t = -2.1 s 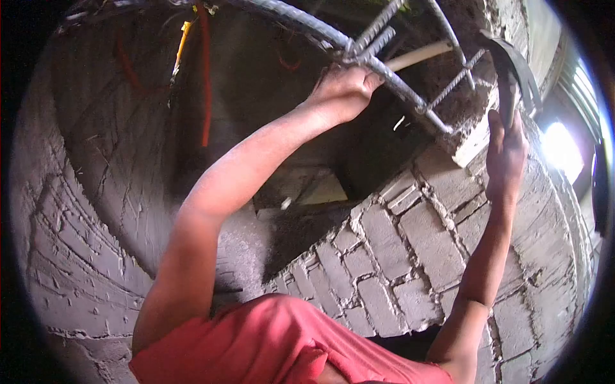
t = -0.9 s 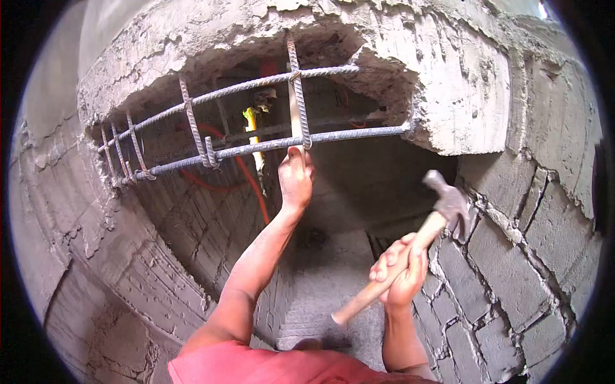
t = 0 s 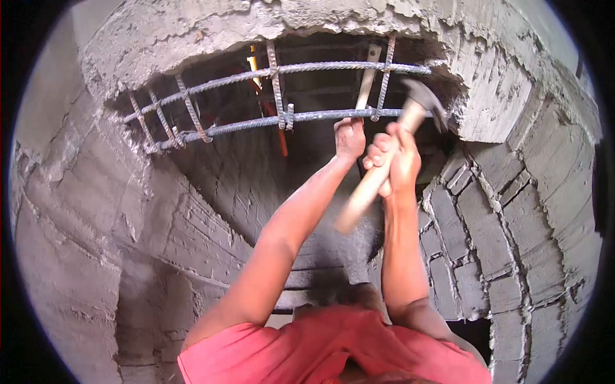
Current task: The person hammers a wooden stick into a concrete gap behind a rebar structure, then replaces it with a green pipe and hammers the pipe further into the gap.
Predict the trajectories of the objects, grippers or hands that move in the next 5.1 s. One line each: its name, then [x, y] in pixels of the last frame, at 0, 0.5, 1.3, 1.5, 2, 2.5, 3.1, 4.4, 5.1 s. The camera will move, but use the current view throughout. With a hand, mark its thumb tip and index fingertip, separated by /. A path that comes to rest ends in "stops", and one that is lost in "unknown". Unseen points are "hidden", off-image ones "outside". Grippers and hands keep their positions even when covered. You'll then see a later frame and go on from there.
claw hammer with wooden handle: [386, 158] [405, 153] [417, 150] [427, 152] [420, 150] [408, 157] [402, 163] [364, 150] [391, 156]
pale stick with nail: [366, 86] [349, 81] [324, 81] [318, 81] [324, 88] [350, 92] [349, 87] stops
left hand: [358, 110]/[359, 125] [344, 108]/[341, 111] [346, 115]/[341, 124] [320, 101]/[314, 103] [337, 108]/[331, 117] [333, 117]/[332, 115] [330, 102]/[320, 105] [326, 101]/[318, 104] [329, 97]/[324, 102]
right hand: [405, 125]/[393, 130] [408, 113]/[399, 121] [425, 109]/[422, 110] [422, 120]/[416, 125] [411, 151]/[413, 153] [398, 147]/[401, 151] [406, 162]/[390, 161] [364, 154]/[346, 147] [381, 167]/[389, 158]

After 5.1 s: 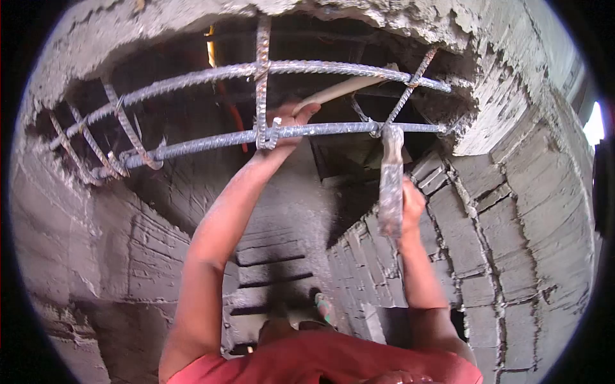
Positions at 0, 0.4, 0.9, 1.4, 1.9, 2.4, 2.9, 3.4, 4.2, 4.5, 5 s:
claw hammer with wooden handle: [392, 182] [440, 183] [434, 120] [428, 213] [366, 290] [416, 259] [410, 234] [419, 245] [524, 268] [489, 220] [483, 263]
pale stick with nail: [338, 91] [339, 88] [336, 87] [342, 91] [306, 171] [387, 184] [442, 127] [441, 164] [441, 118] [440, 137] [435, 114]
left hand: [317, 101]/[306, 103] [319, 101]/[304, 100] [320, 104]/[313, 97] [323, 117]/[314, 118] [299, 184]/[322, 203] [357, 211]/[344, 209] [407, 143]/[389, 141] [404, 188]/[379, 189] [432, 155]/[415, 157] [424, 169]/[407, 170] [422, 143]/[405, 149]
right hand: [383, 197]/[386, 181] [435, 179]/[452, 153] [417, 143]/[447, 123] [413, 229]/[442, 208] [368, 297]/[374, 291] [413, 265]/[405, 265] [434, 195]/[422, 202] [439, 225]/[422, 229] [529, 285]/[521, 236] [504, 229]/[476, 203] [487, 285]/[467, 241]

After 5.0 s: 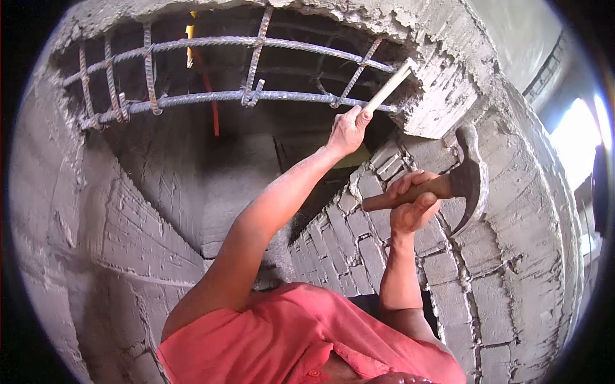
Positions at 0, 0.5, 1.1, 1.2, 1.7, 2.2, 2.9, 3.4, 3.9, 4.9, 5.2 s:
claw hammer with wooden handle: [430, 190] [433, 164] [405, 233] [392, 250] [413, 330] [379, 381] outside outside outside [347, 273] [377, 249]
pale stick with nail: [384, 91] [387, 91] [403, 100] [403, 145] [383, 304] [372, 356] [336, 377] outside [316, 382] hidden hidden
green pipe with nail: hidden hidden hidden hidden outside outside outside outside outside [258, 184] [271, 156]
left hand: [372, 111]/[359, 119] [373, 110]/[361, 118] [382, 127]/[375, 153] [379, 170]/[368, 186] [370, 299]/[355, 297] [365, 345]/[359, 339] [321, 375]/[327, 373] outside [323, 324]/[317, 322] [255, 204]/[257, 206] [272, 181]/[271, 175]
right hand: [435, 202]/[413, 178] [442, 166]/[417, 155] [398, 236]/[385, 228] [379, 250]/[379, 251] [413, 322]/[418, 319] [380, 374]/[380, 376] outside outside outside [341, 264]/[341, 263] [368, 251]/[367, 241]

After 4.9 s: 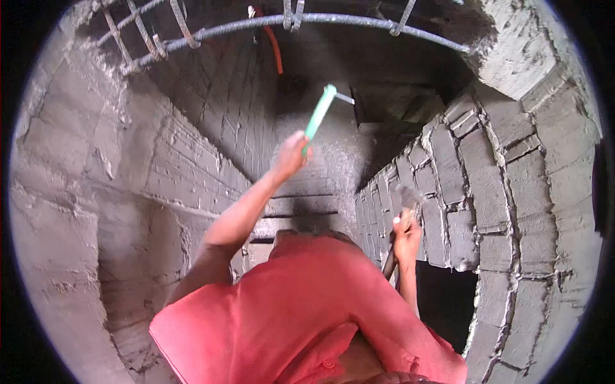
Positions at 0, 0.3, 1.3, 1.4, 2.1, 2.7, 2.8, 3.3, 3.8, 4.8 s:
claw hammer with wooden handle: [402, 228] [438, 206] [387, 162] [389, 158] [398, 124] [412, 102] [418, 103] [454, 125] [418, 72] [423, 45]
green pipe with nail: [317, 117] [330, 86] [364, 6] [352, 2] [381, 14] outside [395, 1] [382, 7] [379, 5] [386, 7]
left hand: [309, 135]/[312, 138] [327, 109]/[328, 104] [349, 26]/[345, 19] [343, 24]/[337, 19] [365, 24]/[356, 13] [375, 18]/[366, 12] [381, 19]/[374, 16] [378, 24]/[377, 18] [378, 26]/[384, 15] [373, 22]/[374, 15]
right hand: [397, 217]/[398, 216] [428, 206]/[429, 195] [382, 167]/[383, 160] [385, 163]/[385, 155] [404, 129]/[392, 115] [414, 113]/[398, 92] [419, 114]/[402, 91] [447, 133]/[459, 101] [449, 85]/[441, 49] [423, 55]/[404, 51]

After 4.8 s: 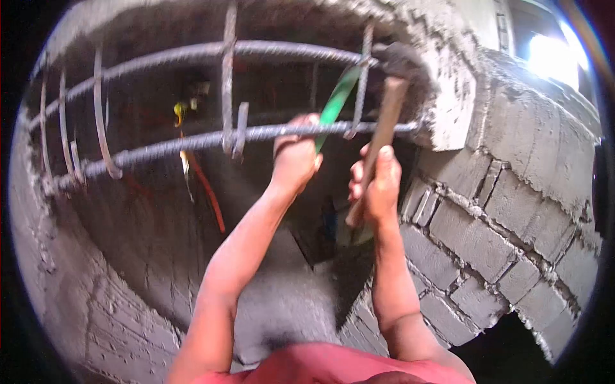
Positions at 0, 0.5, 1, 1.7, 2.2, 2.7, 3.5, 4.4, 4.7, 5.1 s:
claw hammer with wooden handle: [382, 134] [379, 142] [393, 146] [442, 181] [425, 179] [431, 171] [434, 219] [351, 230] [344, 218] [337, 198]
green pipe with nail: [333, 106] [328, 105] [331, 103] [329, 106] hidden hidden [314, 95] [305, 107] [314, 102] [312, 101]
left hand: [322, 131]/[320, 123] [312, 116]/[318, 127] [313, 115]/[317, 125] [310, 113]/[313, 122] [315, 133]/[316, 130] [302, 118]/[300, 126] [286, 123]/[291, 124] [284, 131]/[275, 129] [283, 130]/[280, 125] [288, 125]/[278, 126]
right hand: [388, 145]/[363, 152] [398, 145]/[372, 148] [410, 142]/[380, 149] [461, 182]/[421, 156] [470, 185]/[427, 151] [466, 149]/[442, 145] [442, 232]/[407, 216] [363, 237]/[336, 218] [364, 216]/[338, 206] [361, 189]/[333, 190]

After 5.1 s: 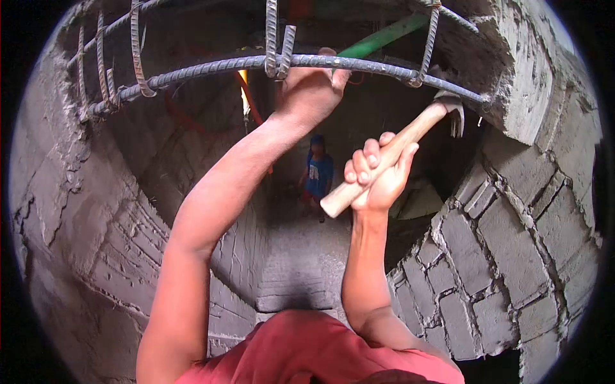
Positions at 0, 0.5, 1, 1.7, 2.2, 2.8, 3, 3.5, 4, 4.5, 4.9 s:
claw hammer with wooden handle: [392, 154] [413, 247] [451, 264] [467, 251] [438, 272] [435, 290] [434, 274] [421, 231] [425, 231] [424, 224] [416, 228]
green pipe with nail: [377, 41] [360, 101] [367, 50] [386, 49] [370, 97] [352, 145] [373, 155] [324, 115] [298, 104] [343, 37] [356, 38]
left hand: [347, 63]/[337, 63] [339, 136]/[331, 150] [342, 90]/[357, 105] [357, 82]/[351, 81] [339, 138]/[322, 142] [344, 165]/[329, 155] [353, 154]/[342, 136] [318, 109]/[312, 101] [298, 110]/[285, 105] [334, 68]/[325, 63] [347, 65]/[335, 58]
right hand: [420, 151]/[389, 143] [423, 246]/[403, 245] [433, 263]/[432, 267] [461, 247]/[456, 246] [430, 265]/[426, 271] [441, 283]/[427, 285] [435, 277]/[420, 273] [420, 239]/[406, 237] [428, 236]/[414, 239] [427, 225]/[413, 226] [418, 232]/[405, 232]

